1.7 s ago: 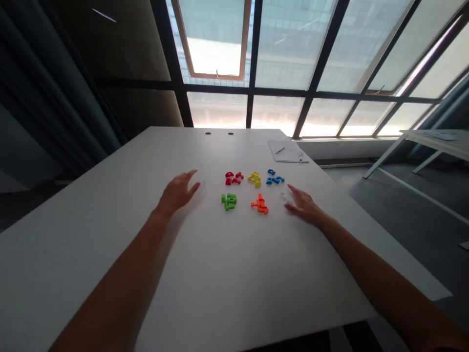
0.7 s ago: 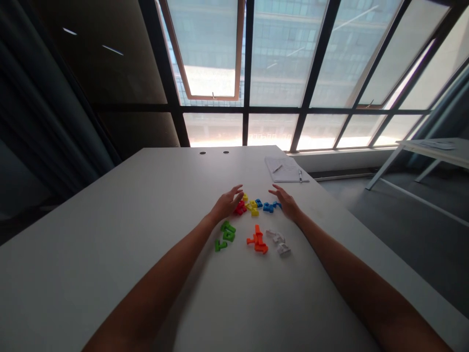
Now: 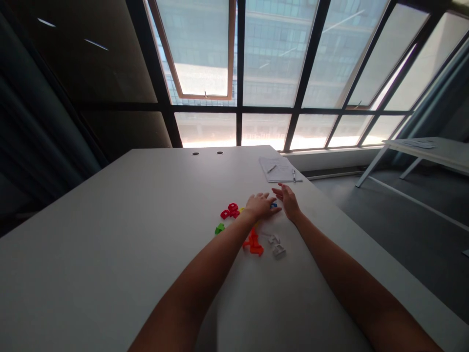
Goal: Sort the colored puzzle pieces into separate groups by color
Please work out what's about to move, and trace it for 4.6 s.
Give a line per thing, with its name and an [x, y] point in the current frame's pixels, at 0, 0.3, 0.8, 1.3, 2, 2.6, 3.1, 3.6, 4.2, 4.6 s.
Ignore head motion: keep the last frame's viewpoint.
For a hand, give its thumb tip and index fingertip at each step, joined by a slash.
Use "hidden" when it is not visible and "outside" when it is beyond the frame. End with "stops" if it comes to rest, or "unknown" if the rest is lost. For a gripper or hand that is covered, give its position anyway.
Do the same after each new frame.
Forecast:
red toy nut: [225, 214] [225, 214] [225, 214] [192, 220] [165, 225] [155, 229] [140, 234] stops
bunch of red toy pieces: [233, 210] [233, 210] [233, 210] [200, 211] [177, 220] [166, 222] [153, 225] stops
bunch of green toy pieces: [220, 229] [220, 229] [220, 229] [220, 229] [220, 229] [169, 234] [158, 242] stops
green toy bolt: [209, 256] [207, 256] [207, 256] [207, 256] [207, 256] [207, 256] [191, 253] [180, 251] [176, 253] [176, 253]
bunch of orange toy pieces: [254, 243] [254, 243] [256, 249] [216, 243] [171, 241] stops
bunch of white toy pieces: [275, 244] [275, 244] [247, 237] [229, 233] [183, 226] stops
left hand: [282, 208]/[275, 201] [296, 232]/[284, 213] [276, 228]/[272, 210] [237, 221]/[237, 207] [288, 246]/[281, 224] [219, 215]/[211, 205] [222, 227]/[219, 215] [228, 245]/[229, 229] [227, 253]/[234, 244] [232, 268]/[229, 232]
right hand: [283, 184]/[276, 184] [285, 183]/[278, 184] [278, 187]/[276, 186] [275, 191]/[272, 189] [272, 193]/[268, 195] [270, 196]/[267, 198] [269, 200]/[266, 200] [268, 201]/[266, 201] [259, 225]/[256, 217] [241, 254]/[242, 220]

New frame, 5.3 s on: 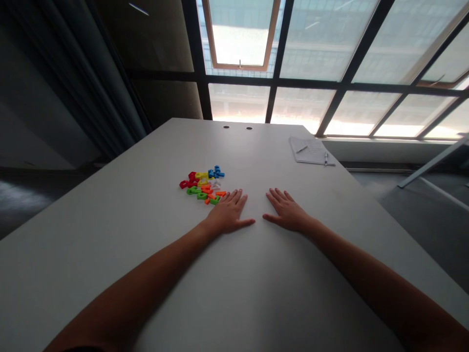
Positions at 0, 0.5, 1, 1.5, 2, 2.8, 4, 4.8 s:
red toy nut: [184, 184] [184, 184] [184, 184] [184, 184] [184, 184] hidden [200, 177] [247, 205]
bunch of red toy pieces: [193, 179] [193, 179] [193, 179] [193, 179] [193, 179] [193, 179] [193, 179] [237, 216]
bunch of green toy pieces: [197, 193] [197, 193] [197, 193] [197, 193] [197, 193] hidden [229, 230] [229, 230]
left hand: [255, 222]/[248, 196] [250, 218]/[248, 197] [249, 217]/[246, 195] [249, 217]/[246, 195] [241, 201]/[244, 192] unknown

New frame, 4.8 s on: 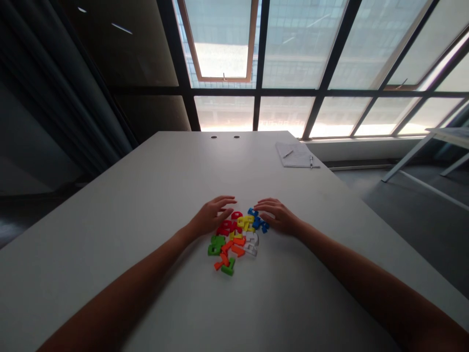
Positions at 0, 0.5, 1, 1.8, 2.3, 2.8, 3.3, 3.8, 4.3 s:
blue toy nut: [252, 212] [270, 186] [276, 183] stops
blue toy nut: hidden [257, 221] [257, 221] [273, 205] [283, 194] [282, 190] [282, 190] [279, 185] [279, 185]
blue toy bolt: hidden hidden hidden [283, 209] [287, 210] [287, 210] [287, 210] [286, 210] [280, 197]
left hand: [233, 209]/[237, 205] [223, 208]/[225, 208] stops
right hand: [260, 215]/[252, 211] [271, 196]/[269, 189] [272, 203]/[267, 201] [279, 193]/[272, 196] [290, 186]/[283, 195] [285, 187]/[282, 190] [284, 189]/[284, 191] [283, 203]/[280, 202] [282, 194]/[283, 196]

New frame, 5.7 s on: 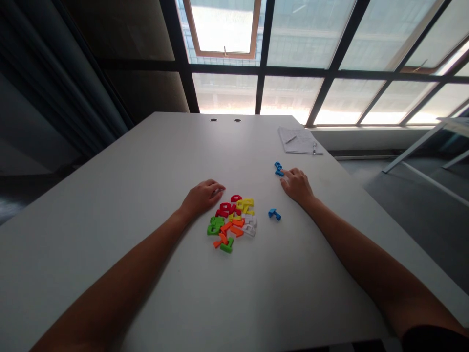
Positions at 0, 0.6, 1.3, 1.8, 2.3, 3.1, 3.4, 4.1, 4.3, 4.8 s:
blue toy bolt: [274, 214] [274, 214] [269, 180] [271, 172] [273, 169] stops
yellow toy nut: [250, 202] [250, 202] [250, 202] [250, 202] [250, 202] [249, 196] [261, 179] [261, 174] [251, 165] [246, 162]
right hand: [282, 179]/[280, 172] [261, 210]/[257, 202] [268, 192]/[263, 190] [267, 189]/[267, 178] [268, 184]/[268, 175] [256, 202]/[249, 200] [265, 190]/[260, 179] [263, 184]/[263, 178] [259, 186]/[257, 175] [255, 203]/[245, 199]

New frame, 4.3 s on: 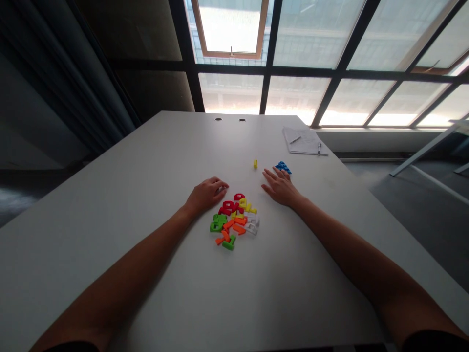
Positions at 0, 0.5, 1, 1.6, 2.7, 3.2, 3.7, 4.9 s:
yellow toy nut: [255, 164] [250, 162] [250, 162] [250, 162] [260, 161] [262, 161] [252, 161] [249, 157]
yellow toy nut: [243, 203] [243, 203] [257, 190] [253, 169] stops
right hand: [262, 186]/[261, 175] [258, 203]/[248, 198] [263, 195]/[255, 192] [256, 168]/[251, 164] [262, 170]/[260, 160] [263, 170]/[261, 162] [257, 163]/[254, 160] [263, 166]/[255, 162]

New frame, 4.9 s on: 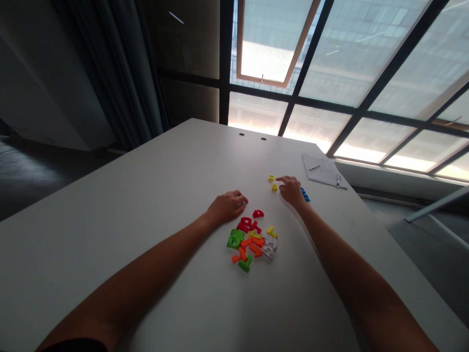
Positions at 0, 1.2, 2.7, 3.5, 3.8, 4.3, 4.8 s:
yellow toy nut: [274, 188] [273, 178] hidden [275, 178] stops
yellow toy bolt: [272, 232] [272, 232] [267, 183] [268, 178] stops
red toy nut: [258, 214] [258, 214] [258, 214] [258, 214] [257, 213] [257, 195] [246, 173]
right hand: [282, 187]/[275, 181] [279, 185]/[274, 177] [274, 187]/[267, 184] [272, 199]/[265, 199] [263, 213]/[256, 215] [262, 206]/[255, 194] [246, 183]/[243, 174]

